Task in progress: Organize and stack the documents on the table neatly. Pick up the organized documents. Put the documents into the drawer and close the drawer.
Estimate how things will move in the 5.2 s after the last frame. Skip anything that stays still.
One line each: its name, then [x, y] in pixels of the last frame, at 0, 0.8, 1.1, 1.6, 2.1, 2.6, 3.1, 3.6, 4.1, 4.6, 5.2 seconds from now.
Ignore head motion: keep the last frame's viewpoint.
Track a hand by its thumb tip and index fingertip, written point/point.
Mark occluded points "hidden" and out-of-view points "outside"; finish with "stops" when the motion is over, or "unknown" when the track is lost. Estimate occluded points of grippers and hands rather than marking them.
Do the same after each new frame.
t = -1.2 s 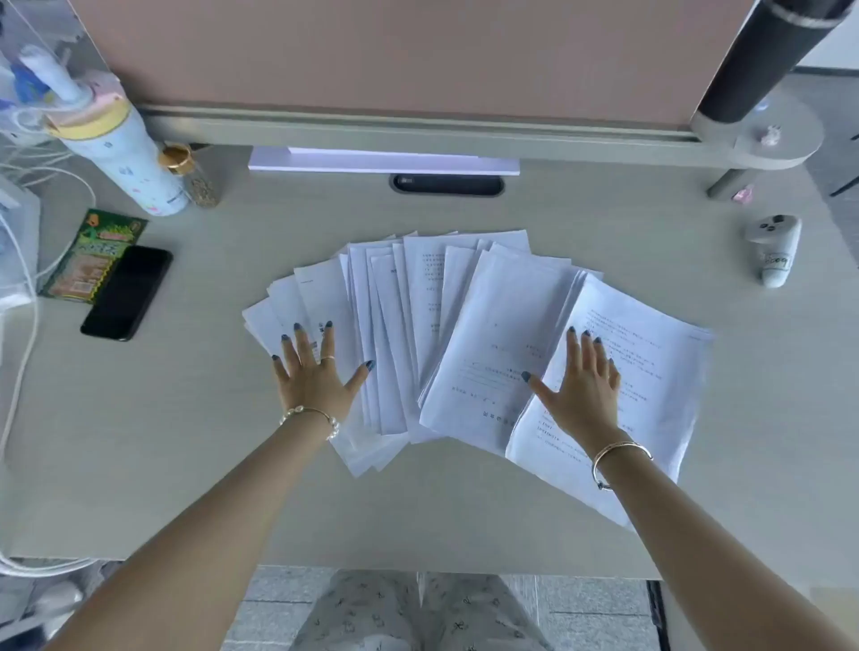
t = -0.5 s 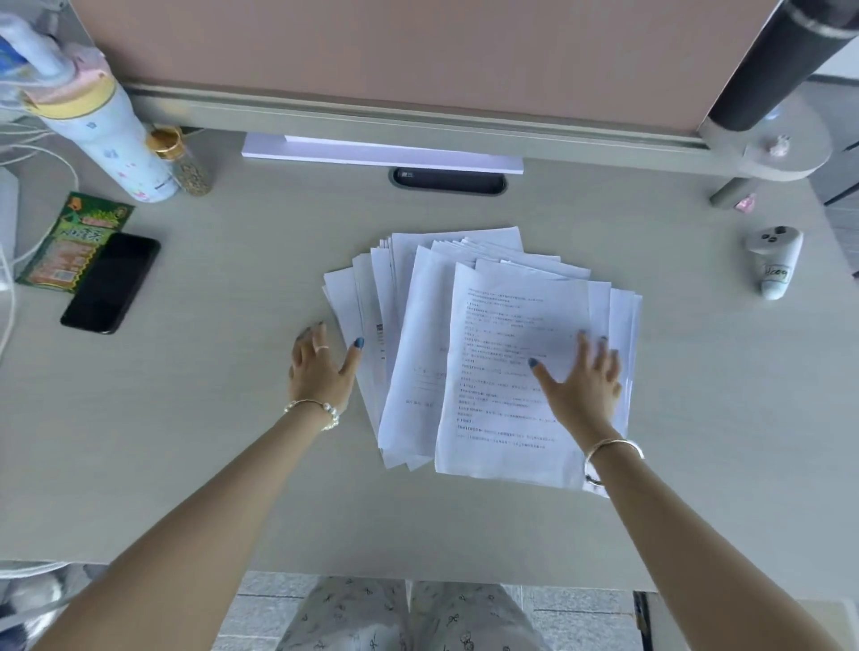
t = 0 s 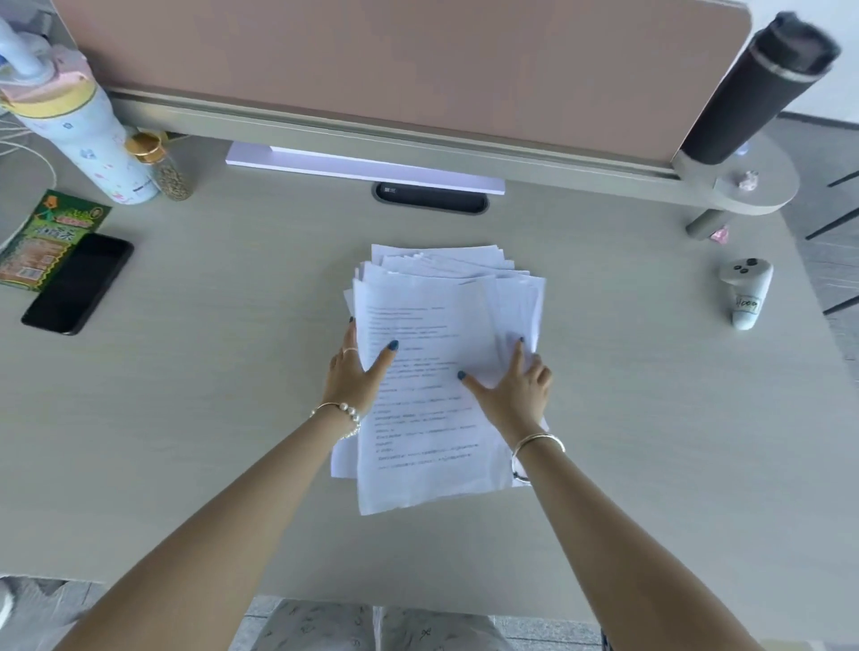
stack of white printed documents: [440, 376] [441, 373] [438, 296] [425, 291] [407, 307] [405, 318] [428, 340] [546, 417] [698, 642] outside outside
left hand: [400, 342]/[355, 315] [410, 364]/[395, 341] [398, 326]/[399, 292] [405, 349]/[361, 307] [371, 339]/[345, 316] [371, 346]/[347, 324] [376, 382]/[361, 362] [508, 452]/[496, 422] [626, 615]/[625, 574] outside outside/[790, 599]
right hand: [462, 373]/[522, 339] [469, 365]/[494, 360] [471, 311]/[477, 298] [438, 345]/[451, 332] [432, 353]/[449, 347] [426, 368]/[445, 365] [434, 398]/[452, 399] [615, 461]/[613, 458] outside/[787, 647] outside outside

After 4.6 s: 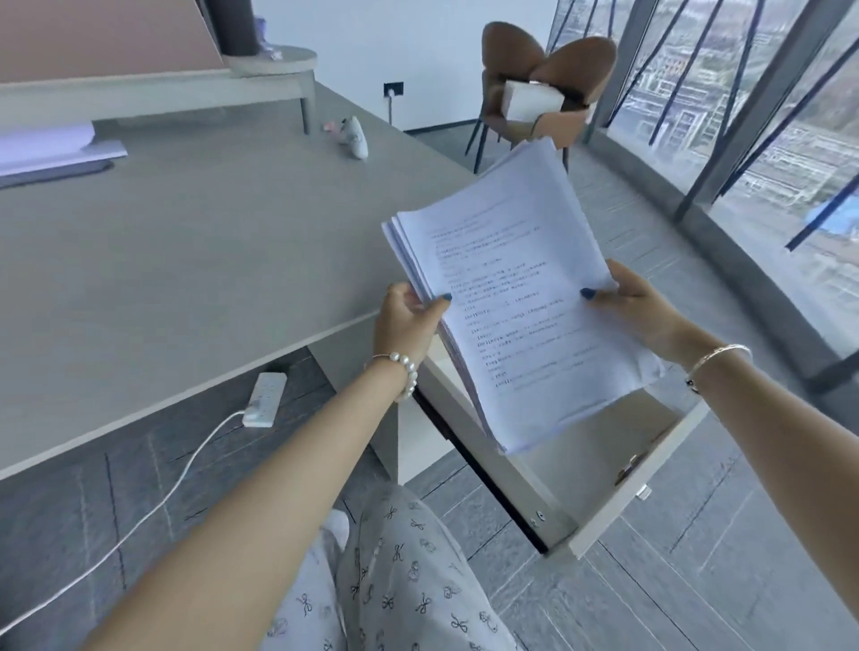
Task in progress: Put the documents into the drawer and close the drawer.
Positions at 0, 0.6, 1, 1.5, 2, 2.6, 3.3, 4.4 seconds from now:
stack of white printed documents: [526, 298] [552, 389] [536, 417] [536, 417] [536, 417] [536, 417] hidden hidden
light gray cabinet drawer: [577, 443] [577, 443] [577, 443] [530, 416] [500, 378] [487, 361] [467, 334] [475, 318]
left hand: [450, 295]/[428, 291] [468, 264]/[456, 249] [472, 269]/[461, 257] [478, 272]/[463, 260] [462, 266]/[463, 258] [461, 263]/[456, 243] [459, 260]/[457, 242] [453, 271]/[452, 254]
right hand: [585, 296]/[575, 277] [596, 363]/[582, 347] [576, 411]/[595, 368] [615, 434]/[666, 398] [551, 360]/[597, 336] [521, 379]/[572, 341] [459, 329]/[504, 308] [480, 316]/[504, 302]

